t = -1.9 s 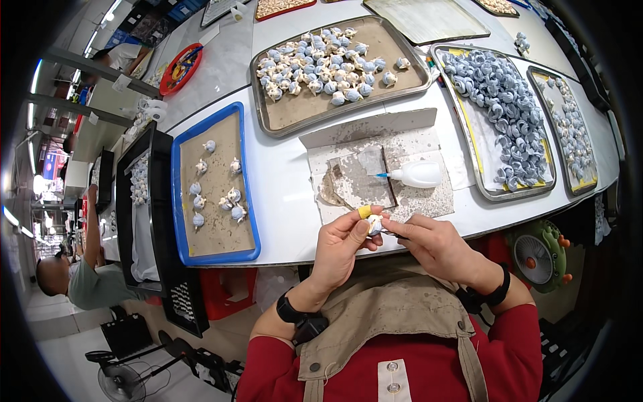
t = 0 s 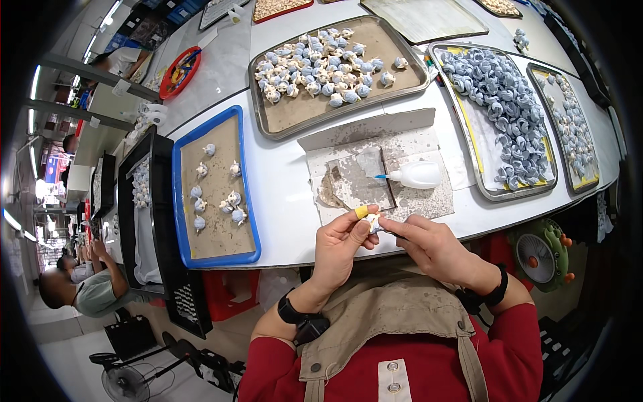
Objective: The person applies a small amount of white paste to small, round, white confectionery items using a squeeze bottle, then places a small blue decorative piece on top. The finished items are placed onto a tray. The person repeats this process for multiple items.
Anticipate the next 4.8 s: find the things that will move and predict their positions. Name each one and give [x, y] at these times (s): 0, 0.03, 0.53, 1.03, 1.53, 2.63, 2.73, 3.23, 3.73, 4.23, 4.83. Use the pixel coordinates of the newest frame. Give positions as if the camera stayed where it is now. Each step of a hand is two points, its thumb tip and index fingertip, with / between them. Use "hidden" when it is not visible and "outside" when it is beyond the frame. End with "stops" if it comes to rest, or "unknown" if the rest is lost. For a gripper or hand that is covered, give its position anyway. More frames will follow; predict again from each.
small blue and white figurine: [373, 223] [373, 223] [372, 222] [370, 224] [380, 216] [385, 218] [385, 218] [380, 218] [351, 209] [356, 210] [380, 233]
black utility knife: [390, 233] [390, 234] [390, 233] [388, 236] [408, 209] [413, 220] [413, 221] [453, 152] [442, 153] stops
small white piece of paper: [432, 72] [432, 72] [432, 72] [432, 72] [432, 72] [432, 72] [432, 72] [432, 72] [434, 73] [448, 82] [410, 233]
left hand: [365, 222]/[372, 205] [365, 222]/[372, 206] [363, 220]/[373, 204] [361, 221]/[370, 205] [378, 224]/[374, 202] [390, 230]/[384, 202] [391, 232]/[386, 203] [383, 228]/[373, 202] [354, 222]/[351, 195] [365, 224]/[355, 196] [384, 245]/[380, 220]
right hand: [405, 244]/[383, 220] [405, 245]/[383, 221] [403, 244]/[382, 219] [400, 244]/[382, 220] [391, 218]/[387, 218] [400, 211]/[388, 210] [400, 212]/[387, 211] [449, 158]/[446, 138] [446, 94]/[440, 83] [469, 95]/[468, 87] [419, 236]/[414, 226]

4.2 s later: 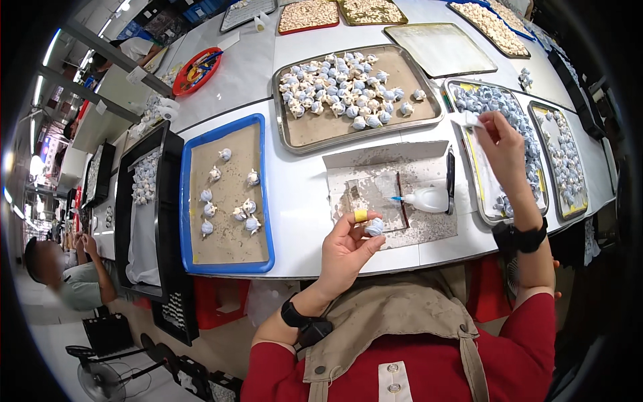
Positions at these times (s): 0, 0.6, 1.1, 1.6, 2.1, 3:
small blue and white figurine: [375, 227] [391, 250] stops
small white piece of paper: [465, 119] [422, 250] [403, 247] [410, 241] [408, 249] [402, 247]
left hand: [382, 240]/[375, 214] [394, 262]/[392, 238] [393, 261]/[394, 239] stops
right hand: [481, 131]/[481, 124] [427, 254]/[424, 245] [409, 258]/[405, 251] [417, 248]/[419, 244] [409, 250]/[415, 246] [402, 258]/[404, 253]

